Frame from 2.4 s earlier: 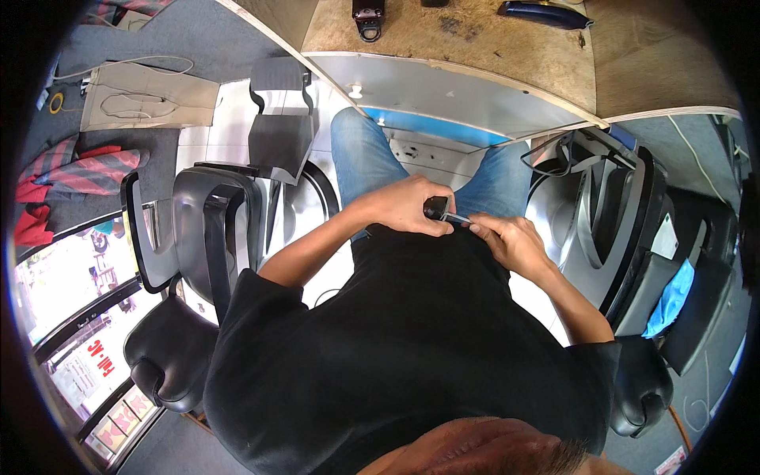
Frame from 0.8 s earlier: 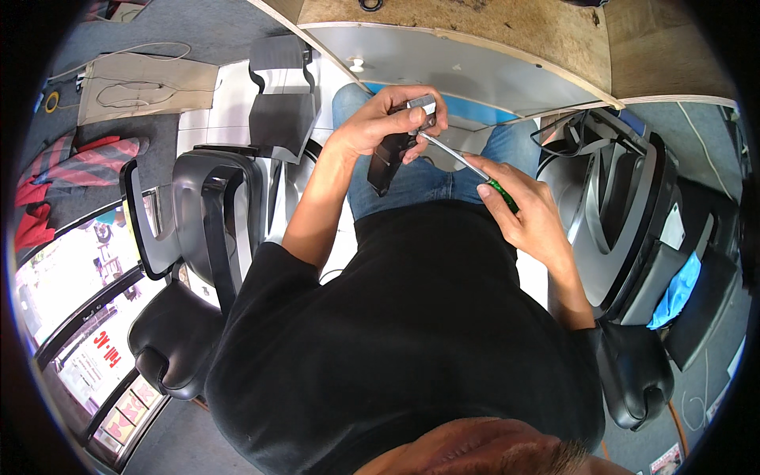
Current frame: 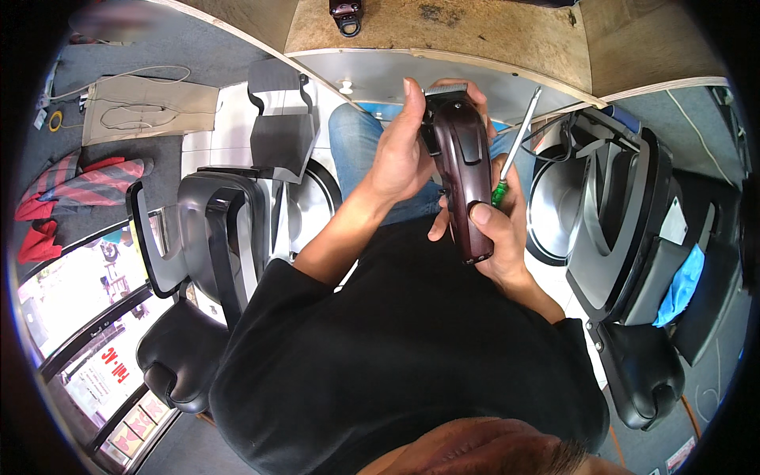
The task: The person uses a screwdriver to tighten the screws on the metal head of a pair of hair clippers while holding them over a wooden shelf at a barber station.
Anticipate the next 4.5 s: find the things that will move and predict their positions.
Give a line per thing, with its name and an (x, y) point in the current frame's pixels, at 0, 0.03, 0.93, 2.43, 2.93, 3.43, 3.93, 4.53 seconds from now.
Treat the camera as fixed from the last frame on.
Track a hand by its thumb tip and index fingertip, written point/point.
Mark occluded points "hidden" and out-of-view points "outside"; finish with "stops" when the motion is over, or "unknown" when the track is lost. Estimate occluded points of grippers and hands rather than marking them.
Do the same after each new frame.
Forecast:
maroon and black hair clipper: (462, 166) (462, 166) (458, 166) (454, 170) (454, 169) (457, 169) (420, 157) (403, 168)
green-handled screwdriver: (508, 164) (509, 164) (503, 163) (503, 168) (502, 165) (506, 170) (487, 166) (501, 160)
left hand: (397, 78)/(481, 103) (396, 78)/(482, 103) (403, 75)/(479, 97) (407, 79)/(478, 114) (403, 80)/(478, 107) (413, 80)/(485, 107) (420, 92)/(444, 95) (417, 126)/(447, 128)
right hand: (472, 209)/(486, 183) (476, 206)/(486, 182) (503, 171)/(474, 177) (464, 196)/(479, 189) (461, 194)/(481, 188) (463, 197)/(483, 192) (479, 185)/(488, 176) (511, 180)/(508, 157)

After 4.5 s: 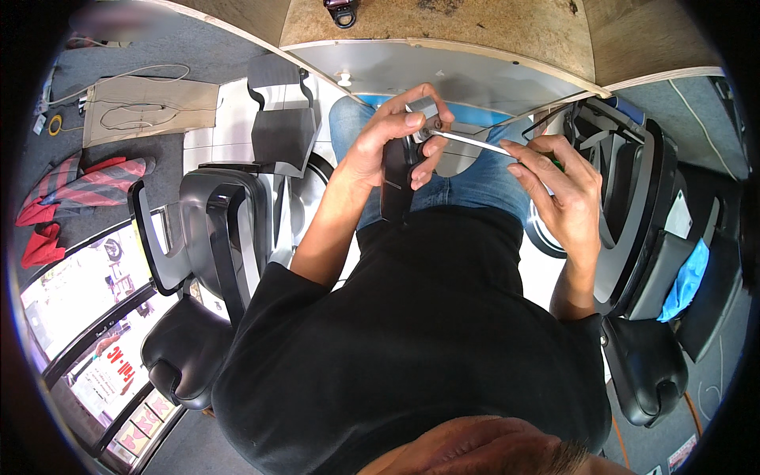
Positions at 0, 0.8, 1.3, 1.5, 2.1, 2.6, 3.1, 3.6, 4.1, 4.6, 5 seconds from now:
maroon and black hair clipper: (401, 160) (401, 173) (403, 209) (415, 207) (437, 198) (440, 187) (450, 182) (445, 184) (445, 185) (448, 183) (445, 189)
green-handled screwdriver: (502, 151) (507, 155) (492, 204) (495, 219) (492, 235) (504, 217) (515, 210) (501, 212) (507, 219) (507, 215) (508, 223)
left hand: (414, 117)/(446, 119) (443, 141)/(447, 141) (450, 198)/(445, 200) (454, 213)/(447, 212) (460, 227)/(455, 207) (460, 211)/(456, 198) (474, 199)/(471, 189) (467, 205)/(464, 191) (468, 208)/(464, 192) stops
right hand: (513, 171)/(509, 147) (535, 168)/(518, 145) (513, 220)/(474, 200) (512, 235)/(472, 215) (503, 257)/(501, 231) (522, 237)/(504, 209) (551, 231)/(521, 202) (534, 234)/(498, 209) (512, 234)/(496, 210) (514, 228)/(492, 206) (509, 232)/(493, 224)

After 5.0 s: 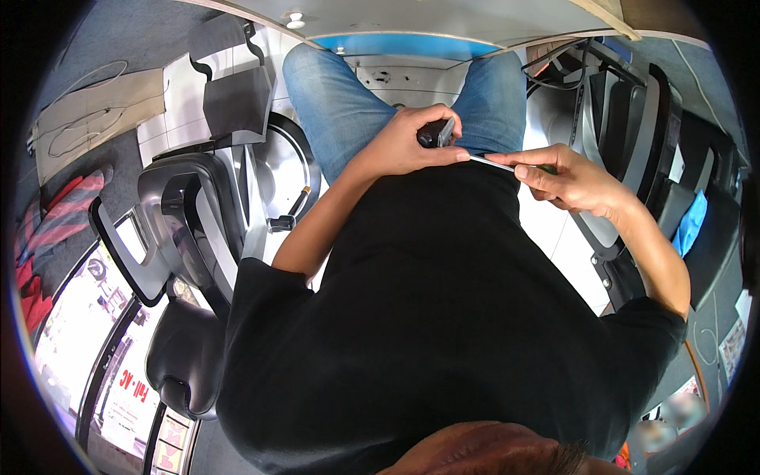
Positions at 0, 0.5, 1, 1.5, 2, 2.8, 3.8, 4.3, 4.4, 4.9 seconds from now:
maroon and black hair clipper: (435, 134) (420, 127) (419, 124) (423, 128) (428, 131) (426, 127) (423, 125) (415, 118) (408, 114) (380, 130)
green-handled screwdriver: (513, 170) (493, 141) (492, 135) (493, 137) (497, 146) (493, 138) (492, 139) (489, 126) (483, 118) (476, 114)
left hand: (467, 157)/(456, 138) (450, 156)/(448, 126) (449, 150)/(444, 124) (453, 152)/(447, 129) (454, 152)/(450, 132) (450, 150)/(445, 130) (450, 146)/(444, 127) (446, 137)/(439, 119) (441, 130)/(434, 113) (418, 116)/(412, 104)
right hand: (517, 181)/(495, 170) (515, 165)/(490, 138) (528, 150)/(487, 134) (527, 153)/(486, 132) (512, 158)/(487, 138) (514, 152)/(483, 130) (493, 146)/(487, 145) (494, 136)/(499, 124) (487, 129)/(494, 116) (509, 133)/(476, 109)

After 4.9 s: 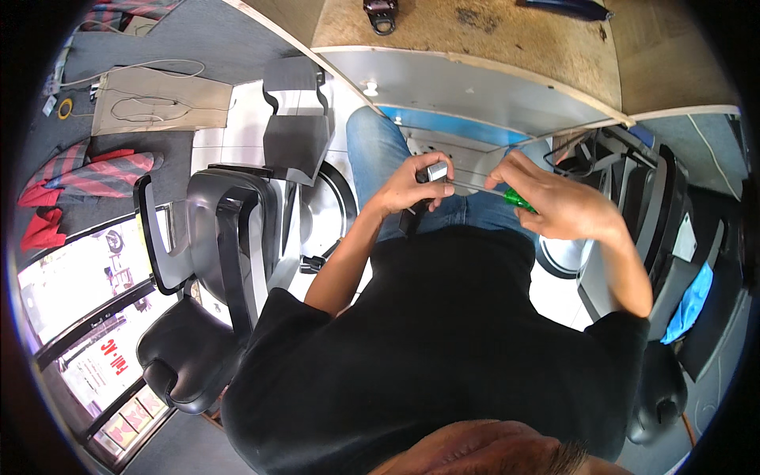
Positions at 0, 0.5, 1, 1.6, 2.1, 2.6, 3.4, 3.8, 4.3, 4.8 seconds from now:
maroon and black hair clipper: (419, 198) (446, 195) (469, 184) (485, 183) (482, 179) (469, 183) (467, 197) (463, 203) (462, 208) (465, 203)
green-handled screwdriver: (499, 194) (526, 169) (631, 163) (636, 170) (617, 163) (601, 173) (574, 184) (574, 198) (568, 217) (565, 221)
left hand: (453, 191)/(449, 180) (485, 191)/(485, 179) (497, 158)/(504, 149) (453, 117)/(515, 136) (456, 119)/(510, 138) (483, 123)/(502, 146) (497, 165)/(499, 170) (490, 168)/(496, 176) (491, 183)/(495, 187) (490, 164)/(501, 182)
right hand: (524, 212)/(499, 189) (560, 176)/(554, 189) (676, 216)/(670, 189) (717, 237)/(716, 194) (701, 218)/(686, 172) (706, 185)/(664, 176) (666, 195)/(632, 199) (654, 223)/(615, 223) (649, 245)/(604, 257) (640, 254)/(597, 259)

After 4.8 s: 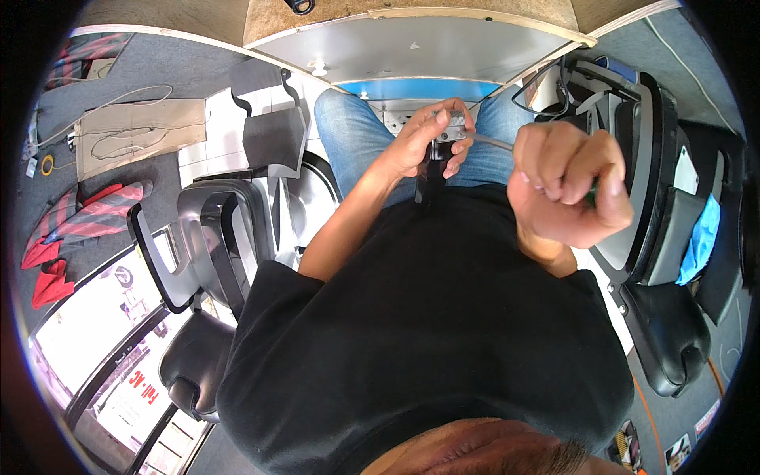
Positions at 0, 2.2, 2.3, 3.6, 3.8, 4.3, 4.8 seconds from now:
green-handled screwdriver: (531, 157) (528, 154) (528, 154) (525, 142) (512, 122) (501, 125) (505, 129)
left hand: (450, 115)/(469, 133) (460, 133)/(471, 144) (460, 133)/(471, 144) (445, 93)/(474, 134) (449, 103)/(474, 140) (449, 111)/(468, 141) (450, 112)/(469, 141)
right hand: (626, 182)/(578, 195) (636, 145)/(580, 173) (635, 146)/(580, 172) (613, 211)/(553, 205) (603, 176)/(560, 174) (571, 82)/(543, 142) (574, 87)/(546, 146)

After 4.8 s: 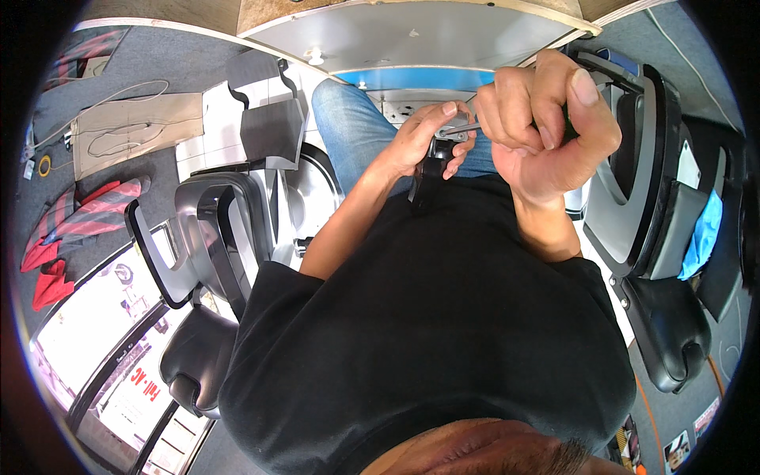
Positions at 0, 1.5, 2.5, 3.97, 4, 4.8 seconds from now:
maroon and black hair clipper: (435, 162) (426, 154) (434, 154) (416, 133) (414, 130) (449, 81)
green-handled screwdriver: (511, 116) (498, 107) (521, 133) (581, 130) (578, 124) (504, 139)
left hand: (450, 100)/(470, 131) (430, 92)/(454, 121) (452, 95)/(471, 117) (380, 68)/(437, 95) (374, 66)/(434, 92) (458, 47)/(421, 15)
right hand: (583, 73)/(553, 135) (580, 56)/(544, 105) (610, 146)/(554, 178) (688, 148)/(622, 142) (665, 122)/(600, 118) (464, 137)/(457, 105)

